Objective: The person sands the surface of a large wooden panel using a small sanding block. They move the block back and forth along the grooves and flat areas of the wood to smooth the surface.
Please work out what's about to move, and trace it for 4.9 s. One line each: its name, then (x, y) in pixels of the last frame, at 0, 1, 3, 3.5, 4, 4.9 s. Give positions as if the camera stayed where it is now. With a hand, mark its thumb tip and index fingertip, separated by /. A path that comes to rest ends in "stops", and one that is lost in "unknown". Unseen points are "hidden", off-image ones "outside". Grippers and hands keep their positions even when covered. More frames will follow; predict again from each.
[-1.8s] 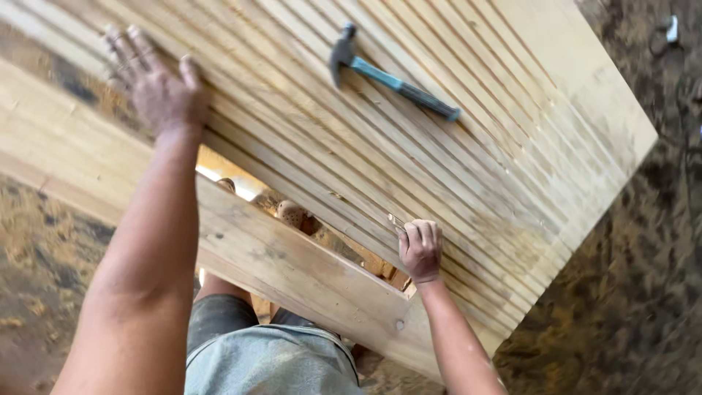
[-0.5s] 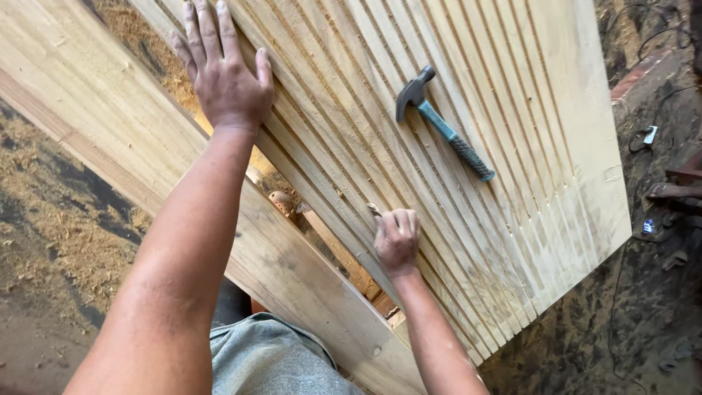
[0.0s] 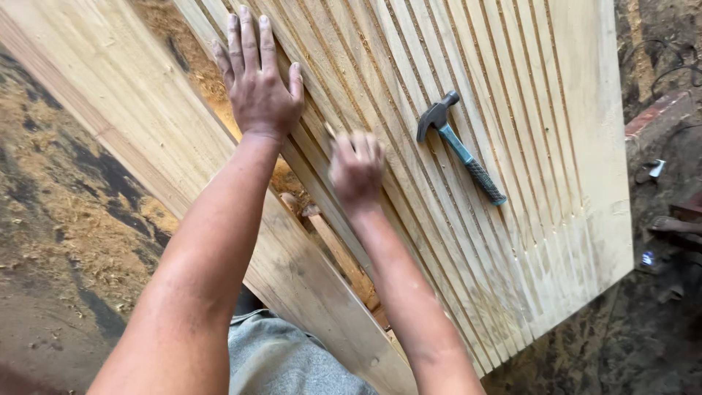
small thin sanding block: (331, 132) (412, 272) outside (322, 155) outside outside
left hand: (298, 64)/(261, 18) (297, 64)/(261, 15) outside unknown
right hand: (340, 148)/(342, 150) (414, 270)/(417, 271) (252, 3)/outside (327, 162)/(332, 164) outside/(224, 0) outside

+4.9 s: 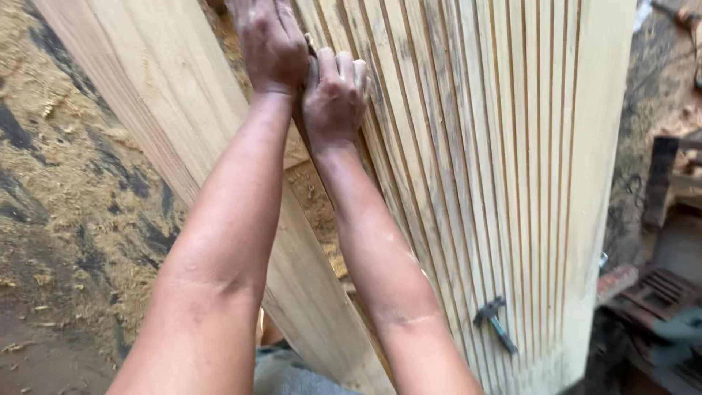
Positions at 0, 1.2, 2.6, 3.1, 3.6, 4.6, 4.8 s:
small thin sanding block: (310, 46) (318, 70) (345, 149) (329, 100) (377, 222) (412, 319) (385, 265)
left hand: outside outside outside (277, 7)/(276, 11) outside (337, 123)/(310, 85) (344, 118)/(310, 88)
right hand: (325, 78)/(326, 71) (335, 103)/(331, 98) (351, 166)/(351, 163) (336, 120)/(338, 119) (377, 227)/(385, 224) (414, 318)/(414, 315) (391, 272)/(391, 268)

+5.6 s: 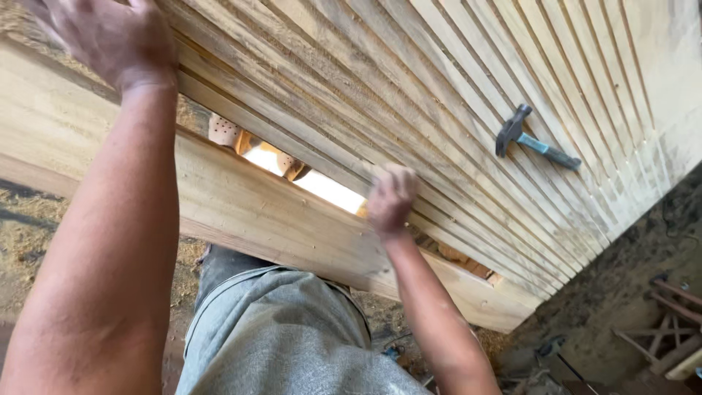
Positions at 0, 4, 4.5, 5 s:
small thin sanding block: (371, 170) (290, 118) (327, 132) (320, 139)
right hand: (374, 175)/(370, 169) (316, 134)/(310, 125) (341, 150)/(340, 144) (424, 240)/(445, 238)

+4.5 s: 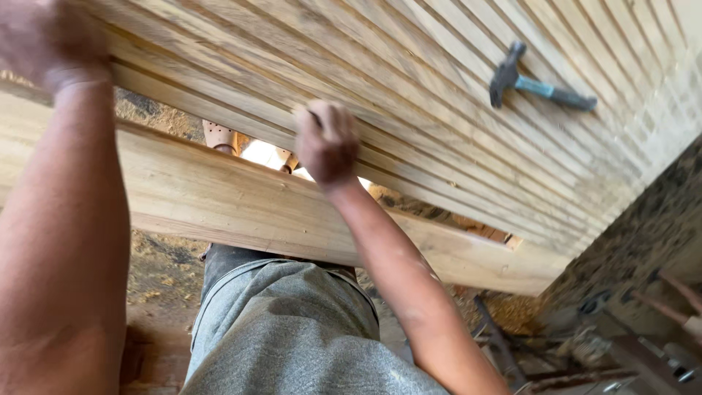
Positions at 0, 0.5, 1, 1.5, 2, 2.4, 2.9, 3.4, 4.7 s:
small thin sanding block: (301, 109) (294, 117) (307, 122) (321, 127) (320, 138) (348, 144) (450, 186) (439, 184) (462, 246)
right hand: (308, 124)/(305, 118) (421, 210)/(443, 205) (423, 220)/(437, 221) (424, 218)/(435, 219) (424, 220)/(433, 222) (423, 223)/(429, 224) (428, 222)/(430, 224) (438, 215)/(440, 223) (468, 241)/(481, 258)

